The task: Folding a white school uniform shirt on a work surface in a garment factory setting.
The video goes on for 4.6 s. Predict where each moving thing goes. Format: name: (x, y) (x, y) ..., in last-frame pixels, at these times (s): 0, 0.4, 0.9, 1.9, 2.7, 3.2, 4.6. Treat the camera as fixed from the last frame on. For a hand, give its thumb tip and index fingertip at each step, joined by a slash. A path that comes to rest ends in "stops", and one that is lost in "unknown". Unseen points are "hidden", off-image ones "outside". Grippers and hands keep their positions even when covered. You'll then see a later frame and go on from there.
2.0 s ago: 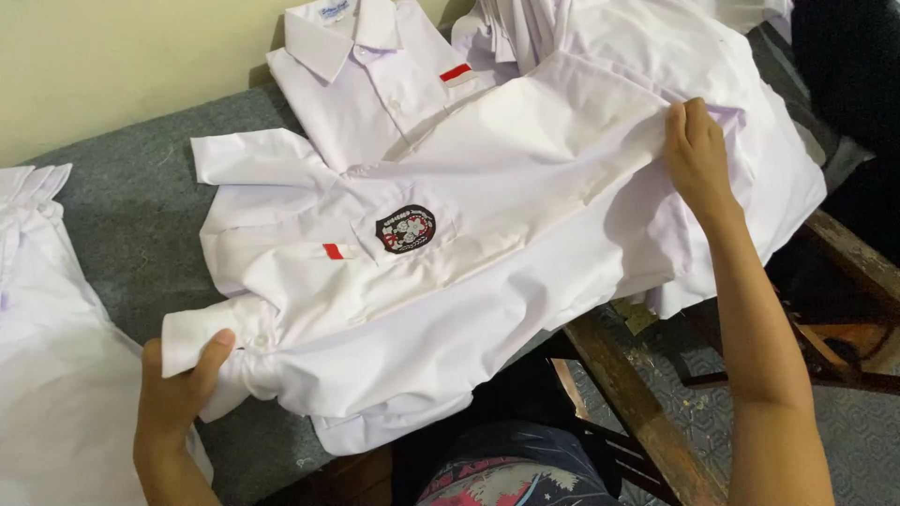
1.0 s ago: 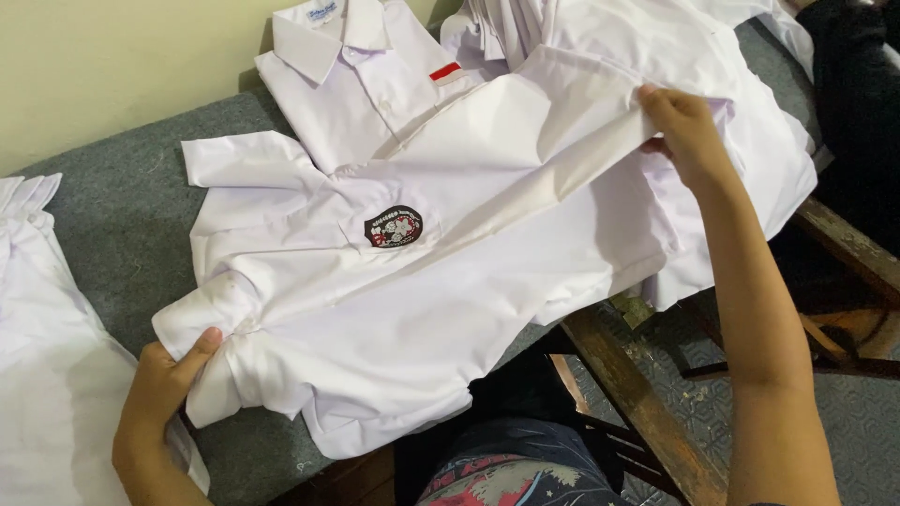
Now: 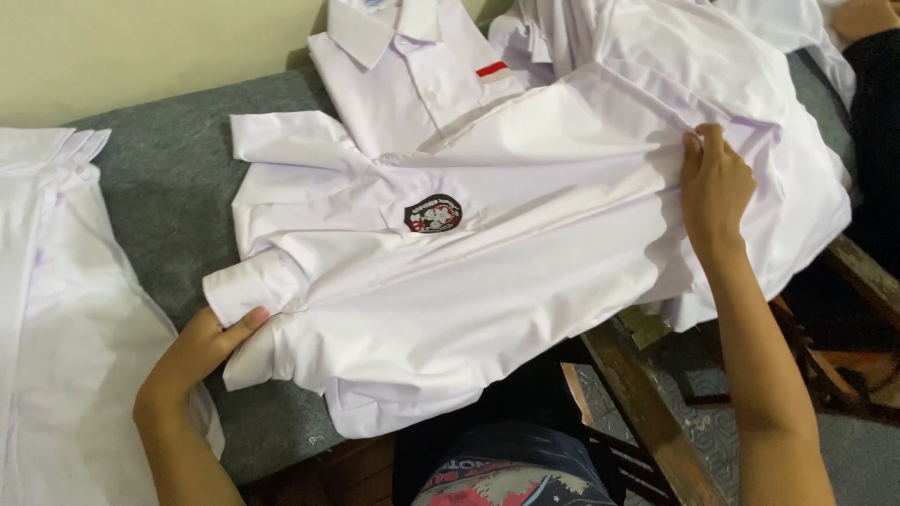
white short-sleeved uniform shirt with crest badge: (478, 246) (470, 249) (466, 230) (453, 223) (450, 221) (448, 221) (458, 220)
left hand: (264, 311)/(262, 290) (313, 313)/(320, 306) (364, 258)/(360, 247) (350, 245)/(344, 246) (354, 225)/(358, 234) (353, 235)/(357, 236) (355, 233)/(361, 241)
right hand: (694, 134)/(699, 138) (478, 293)/(463, 288) (394, 262)/(397, 254) (363, 252)/(363, 246) (366, 247)/(364, 241) (361, 241)/(363, 241) (372, 234)/(374, 227)

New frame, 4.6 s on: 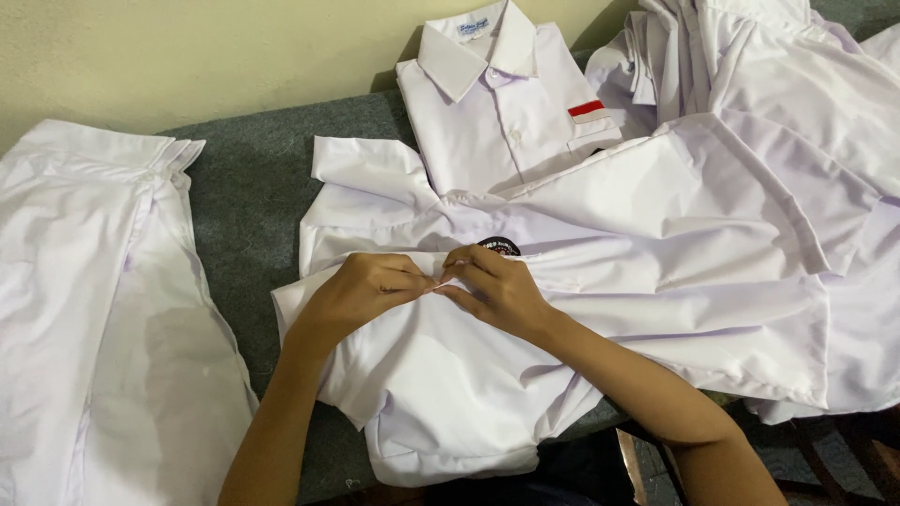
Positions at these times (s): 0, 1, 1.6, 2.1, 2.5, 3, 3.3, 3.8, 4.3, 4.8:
left hand: (426, 288)/(430, 295) (436, 282)/(425, 284) (432, 285)/(420, 291) (441, 286)/(442, 284) (440, 281)/(440, 275) (442, 272)/(445, 281) (442, 272)/(445, 280) (442, 275)/(450, 279) (443, 273)/(435, 274) (444, 269)/(430, 283)
right hand: (441, 286)/(445, 280) (447, 279)/(461, 281) (449, 279)/(457, 279) (467, 283)/(472, 292) (465, 281)/(470, 280) (464, 281)/(469, 280) (464, 281)/(469, 280) (463, 280)/(467, 276) (461, 279)/(468, 277) (455, 265)/(459, 256)

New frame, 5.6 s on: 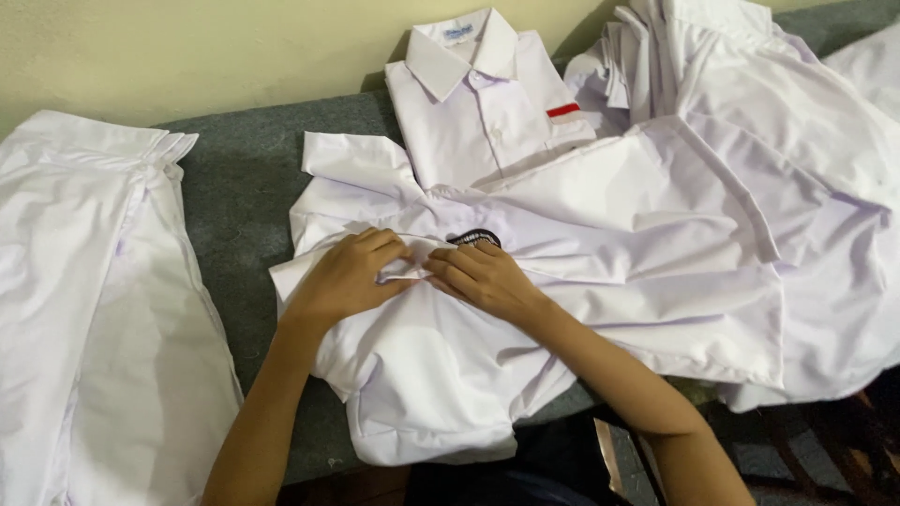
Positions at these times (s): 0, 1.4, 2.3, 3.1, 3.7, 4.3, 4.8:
white short-sleeved uniform shirt with crest badge: (513, 278) (514, 290) (515, 291) (515, 306) (512, 293) stops
left hand: (410, 284)/(405, 261) (314, 302)/(290, 275) (431, 362)/(439, 342) (465, 319)/(465, 310) (487, 296)/(478, 283) (482, 299)/(480, 298) (484, 290)/(484, 295)
right hand: (428, 276)/(430, 267) (745, 148)/(749, 168) (692, 244)/(708, 226) (595, 302)/(586, 279) (489, 310)/(492, 297) (490, 311)/(490, 303) (487, 311)/(490, 306)

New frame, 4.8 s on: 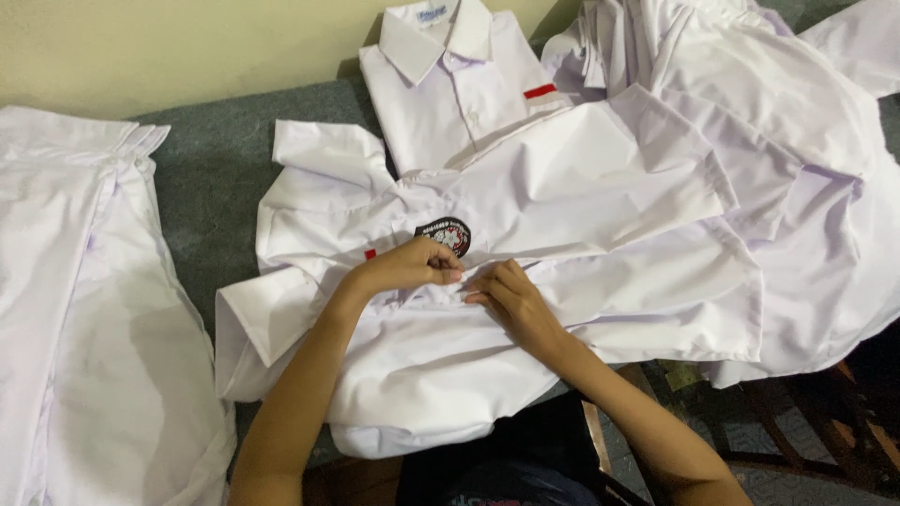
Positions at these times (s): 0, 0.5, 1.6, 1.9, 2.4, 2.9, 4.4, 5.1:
left hand: (462, 276)/(462, 280) (463, 285)/(464, 282) (461, 289)/(462, 281) (460, 291)/(458, 291) (464, 291)/(459, 283) (465, 293)/(451, 296) (461, 282)/(456, 278) (463, 278)/(459, 277)
right hand: (464, 296)/(467, 291) (466, 289)/(468, 289) (474, 283)/(475, 270) (472, 282)/(473, 279) (478, 286)/(479, 289) (479, 288)/(481, 292) (473, 285)/(479, 288) (475, 279)/(473, 273)

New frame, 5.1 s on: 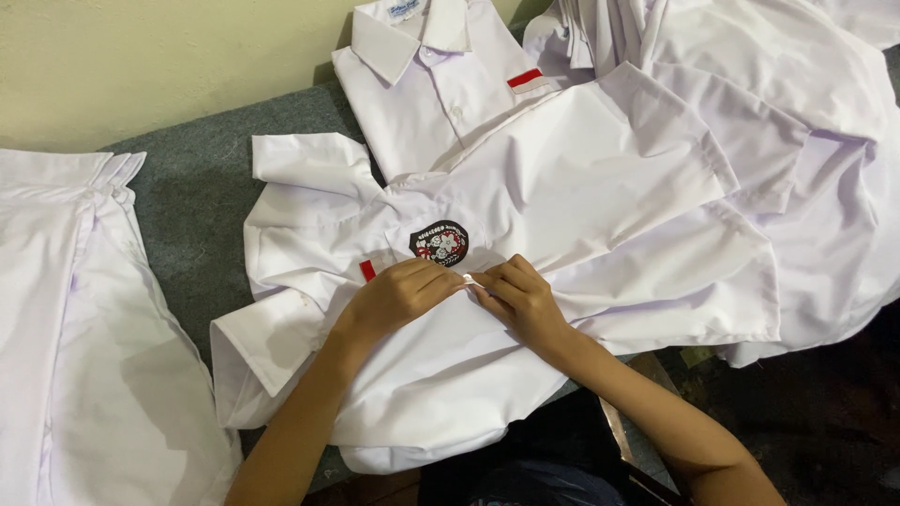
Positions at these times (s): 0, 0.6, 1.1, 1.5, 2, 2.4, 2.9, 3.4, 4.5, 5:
white short-sleeved uniform shirt with crest badge: (488, 277) (487, 277) (489, 279) (487, 279) (486, 279) (486, 280) (491, 284) (481, 286) (467, 283) (471, 286)
left hand: (460, 285)/(456, 284) (459, 288)/(455, 280) (468, 298)/(449, 301) (460, 291)/(445, 292) (463, 295)/(462, 282) (464, 302)/(462, 288) (436, 263)/(437, 253) (309, 286)/(279, 253) (325, 340)/(306, 303) (330, 349)/(305, 302)
right hand: (473, 284)/(470, 278) (476, 285)/(471, 280) (475, 290)/(474, 289) (473, 286)/(473, 275) (471, 289)/(471, 289) (477, 291)/(476, 293) (484, 294)/(482, 293) (635, 234)/(614, 220) (631, 202)/(645, 196) (675, 222)/(697, 226)

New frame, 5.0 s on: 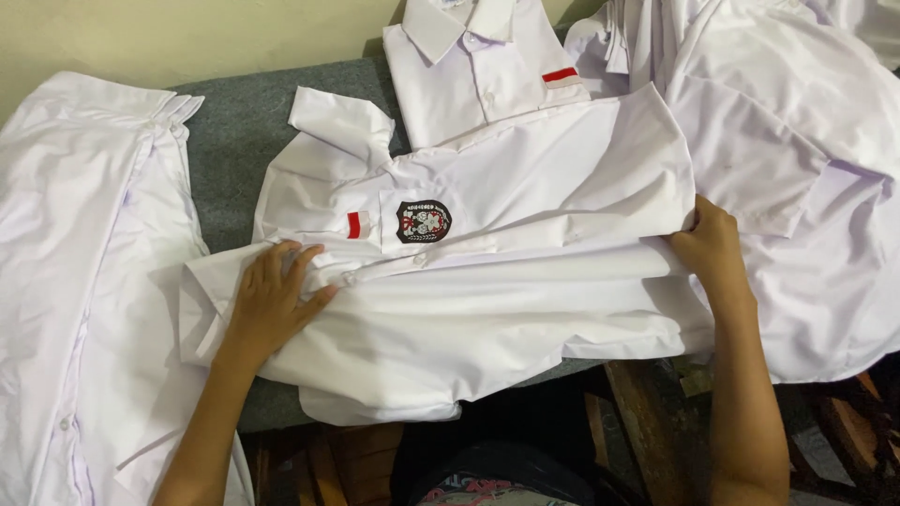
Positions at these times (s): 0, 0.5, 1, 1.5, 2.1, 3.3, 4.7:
left hand: (333, 293)/(318, 248) (406, 279)/(415, 247) (437, 278)/(436, 228) (486, 236)/(483, 235) (481, 236)/(482, 235) (478, 228)/(481, 229) (486, 234)/(489, 222)
right hand: (675, 229)/(696, 234) (735, 169)/(716, 164) (670, 181)/(709, 145) (492, 255)/(490, 249) (491, 251)/(493, 249) (493, 238)/(490, 237) (494, 232)/(500, 229)

